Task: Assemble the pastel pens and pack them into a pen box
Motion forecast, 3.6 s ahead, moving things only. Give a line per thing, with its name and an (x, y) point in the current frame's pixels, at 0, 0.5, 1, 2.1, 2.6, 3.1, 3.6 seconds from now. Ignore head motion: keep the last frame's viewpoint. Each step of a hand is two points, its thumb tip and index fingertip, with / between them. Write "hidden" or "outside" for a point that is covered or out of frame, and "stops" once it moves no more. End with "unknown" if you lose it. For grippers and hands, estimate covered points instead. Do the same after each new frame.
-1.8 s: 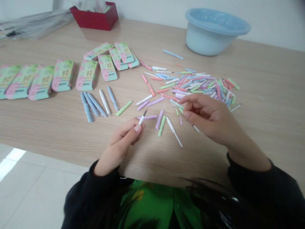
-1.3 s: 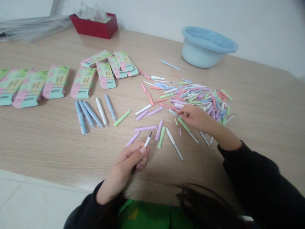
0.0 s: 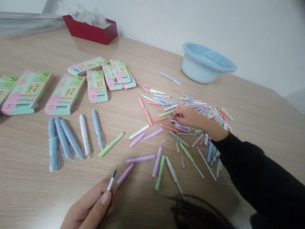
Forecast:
white pen refill: hidden hidden (122, 180) outside outside (161, 211) (153, 190)
tiny metal pen spring: hidden hidden (171, 118) outside outside (170, 197) (158, 179)
right hand: (177, 117)/(174, 120) (173, 120)/(173, 121) (173, 119)/(172, 123) outside outside (190, 212)/(184, 174) (189, 142)/(186, 142)

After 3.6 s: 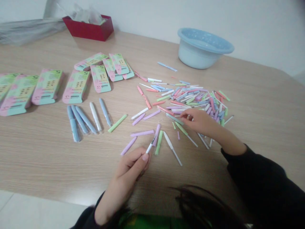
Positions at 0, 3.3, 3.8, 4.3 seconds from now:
white pen refill: (149, 148) hidden hidden (134, 139)
blue tapered pen barrel: hidden hidden (155, 89) (160, 77)
tiny metal pen spring: (153, 141) hidden hidden (138, 133)
right hand: (183, 119)/(180, 121) (189, 92)/(185, 94) (161, 89)/(161, 91) (162, 85)/(154, 73)

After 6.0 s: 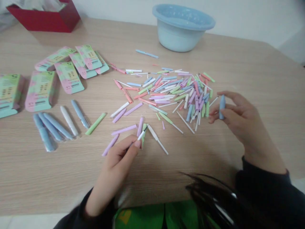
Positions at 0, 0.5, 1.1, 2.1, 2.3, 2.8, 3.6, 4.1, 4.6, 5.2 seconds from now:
white pen refill: (141, 135) (142, 136) (153, 145) (155, 147) (154, 146) (152, 143) (155, 146) (156, 147) stops
blue tapered pen barrel: (222, 107) (190, 137) (192, 133) (181, 138) (189, 134) (188, 134) (191, 132) (183, 138) (199, 126) (181, 131)
tiny metal pen spring: hidden (182, 133) (171, 133) (163, 139) (169, 134) (169, 133) (171, 133) (164, 140) (164, 140) (164, 142)
left hand: (140, 140)/(139, 156) (141, 141)/(140, 155) (150, 150)/(148, 165) (153, 152)/(148, 167) (152, 151)/(148, 165) (150, 149)/(148, 162) (152, 151)/(148, 167) (153, 152)/(149, 167) (153, 153)/(149, 166) (154, 153)/(152, 168)
right hand: (216, 111)/(216, 96) (183, 134)/(185, 137) (171, 134)/(173, 137) (168, 139)/(165, 142) (173, 134)/(170, 139) (173, 134)/(170, 138) (175, 132)/(172, 135) (169, 140)/(165, 143) (191, 116)/(180, 123) (178, 121)/(175, 136)

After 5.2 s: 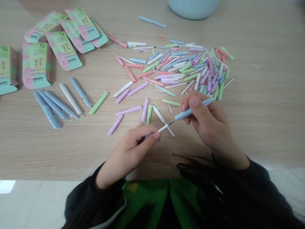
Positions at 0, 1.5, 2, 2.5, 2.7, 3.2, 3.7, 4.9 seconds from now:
short blue pen rear section: (147, 136) (155, 162) (165, 129) (168, 129) (157, 145) (166, 140) (154, 105) (160, 103)
blue tapered pen barrel: (194, 109) (186, 139) (185, 116) (185, 115) (184, 117) (191, 122) (181, 87) (177, 70)
left hand: (160, 133)/(158, 147) (164, 150)/(162, 170) (169, 130)/(168, 142) (173, 131)/(174, 137) (167, 134)/(172, 145) (170, 142)/(171, 150) (158, 108)/(165, 105) (170, 88)/(175, 99)
right hand: (192, 96)/(185, 115) (178, 155)/(178, 159) (171, 124)/(172, 124) (169, 124)/(173, 125) (177, 121)/(176, 124) (175, 131)/(177, 140) (161, 82)/(158, 97) (171, 68)/(170, 65)

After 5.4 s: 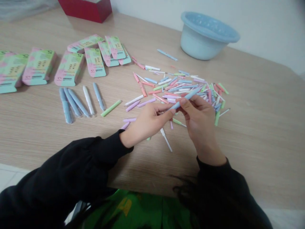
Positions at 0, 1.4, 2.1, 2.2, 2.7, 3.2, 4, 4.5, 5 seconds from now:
short blue pen rear section: (172, 109) (171, 108) (174, 111) (172, 111) (173, 112) (172, 113) (171, 116) (162, 127) (177, 112)
blue tapered pen barrel: (188, 97) (190, 100) (191, 103) (188, 104) (188, 106) (185, 108) (187, 110) (191, 107) (203, 103)
left hand: (177, 111)/(175, 122) (169, 109)/(171, 118) (180, 111)/(179, 121) (180, 112)/(174, 122) (180, 113)/(179, 120) (177, 115)/(183, 118) (177, 117)/(177, 129) (181, 123)/(172, 133) (179, 116)/(174, 125)
right hand: (180, 99)/(181, 98) (182, 101)/(184, 99) (182, 105)/(182, 99) (187, 103)/(190, 95) (195, 101)/(192, 103) (188, 105)/(188, 107) (185, 112)/(183, 107) (190, 106)/(190, 106) (201, 101)/(202, 102)

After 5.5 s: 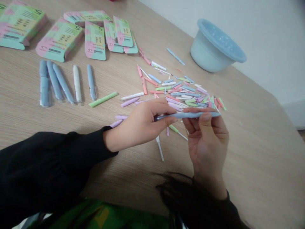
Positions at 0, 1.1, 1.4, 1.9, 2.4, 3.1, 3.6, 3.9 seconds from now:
short blue pen rear section: (169, 116) (173, 122) (174, 122) (168, 118) (162, 123) (169, 123) (169, 122) (165, 124)
blue tapered pen barrel: (203, 115) (208, 114) (200, 116) (196, 115) (194, 116) (195, 118) (196, 118) (194, 119)
left hand: (176, 118)/(179, 121) (178, 132)/(177, 134) (174, 122)/(174, 131) (174, 125)/(174, 128) (178, 121)/(171, 130) (174, 128)/(173, 133) (174, 128)/(177, 131) (172, 122)/(174, 135)
right hand: (204, 111)/(202, 112) (199, 112)/(197, 111) (197, 113)/(194, 112) (191, 113)/(190, 113) (190, 115)/(188, 113) (191, 115)/(191, 115) (189, 116)/(189, 115) (187, 118)/(187, 118)

